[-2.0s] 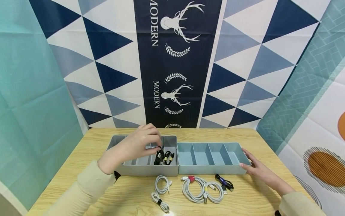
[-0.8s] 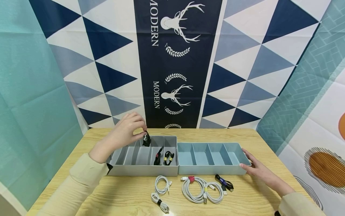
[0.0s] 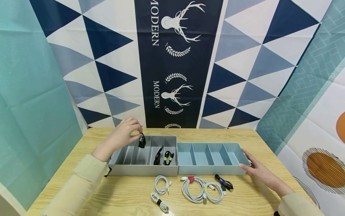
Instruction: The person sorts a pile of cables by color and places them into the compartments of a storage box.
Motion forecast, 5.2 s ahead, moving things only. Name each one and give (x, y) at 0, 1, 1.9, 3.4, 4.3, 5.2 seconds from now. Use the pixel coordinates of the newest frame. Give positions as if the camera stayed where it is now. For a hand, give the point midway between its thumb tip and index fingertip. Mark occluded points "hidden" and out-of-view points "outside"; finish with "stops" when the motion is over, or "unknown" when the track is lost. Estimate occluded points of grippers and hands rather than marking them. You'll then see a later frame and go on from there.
black bundled cable: (142, 141) (143, 147) (142, 154) (143, 159) hidden (142, 158)
left hand: (147, 135) (148, 141) (147, 149) (148, 158) (166, 159) (200, 169)

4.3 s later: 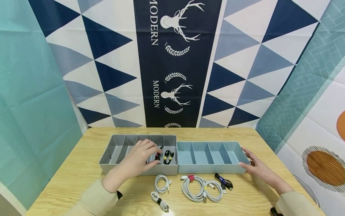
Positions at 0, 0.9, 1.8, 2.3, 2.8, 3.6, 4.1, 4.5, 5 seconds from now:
black cable with blue tie: (224, 182) (224, 182) (224, 182) (224, 182) (224, 182) (227, 184) (231, 189) (232, 193) (232, 193)
left hand: (166, 158) (200, 168) (224, 175) (229, 180) (231, 186) (230, 187) (231, 192) stops

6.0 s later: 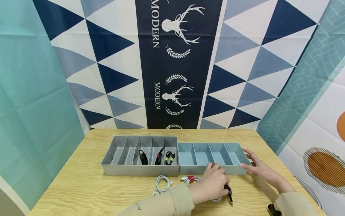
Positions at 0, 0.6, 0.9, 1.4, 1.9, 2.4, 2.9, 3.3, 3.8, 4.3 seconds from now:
black cable with blue tie: (229, 192) (228, 190) (227, 185) (225, 181) (220, 176) (213, 166) (205, 159) (198, 154) (188, 150) (176, 146)
left hand: (233, 191) (232, 189) (231, 185) (229, 180) (224, 174) (216, 166) (208, 158) (201, 153) (190, 149) (177, 145)

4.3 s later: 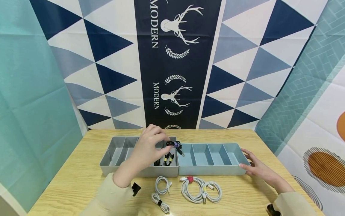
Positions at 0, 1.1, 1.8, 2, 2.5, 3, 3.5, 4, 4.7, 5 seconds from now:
black cable with blue tie: (175, 146) (148, 139) (134, 141) (130, 142) (125, 144) (126, 148) (127, 149) (128, 150) (128, 154) (127, 156)
left hand: (176, 145) (148, 140) (134, 143) (131, 143) (126, 146) (128, 149) (130, 150) (132, 150) stops

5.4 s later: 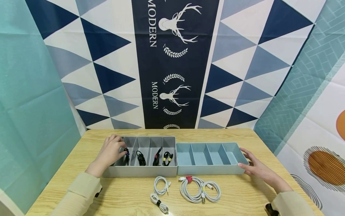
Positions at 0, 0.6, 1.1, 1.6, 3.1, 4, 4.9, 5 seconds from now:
left hand: (131, 152) (130, 153) (131, 153) (135, 155) (115, 154) (110, 155) stops
right hand: (246, 156) (246, 156) (246, 155) (246, 155) (246, 155) (242, 160) (225, 180) (224, 181)

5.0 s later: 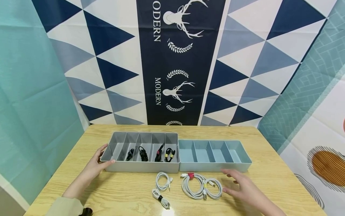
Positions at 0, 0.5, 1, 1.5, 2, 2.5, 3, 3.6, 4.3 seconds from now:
white coiled cable with yellow tie: (213, 189) (213, 189) (213, 189) (213, 189) (213, 189) (213, 188) (214, 188) (214, 184) (213, 181)
right hand: (226, 180) (221, 184) (220, 187) (219, 189) (219, 189) (219, 189) (220, 189) (220, 184) (220, 179)

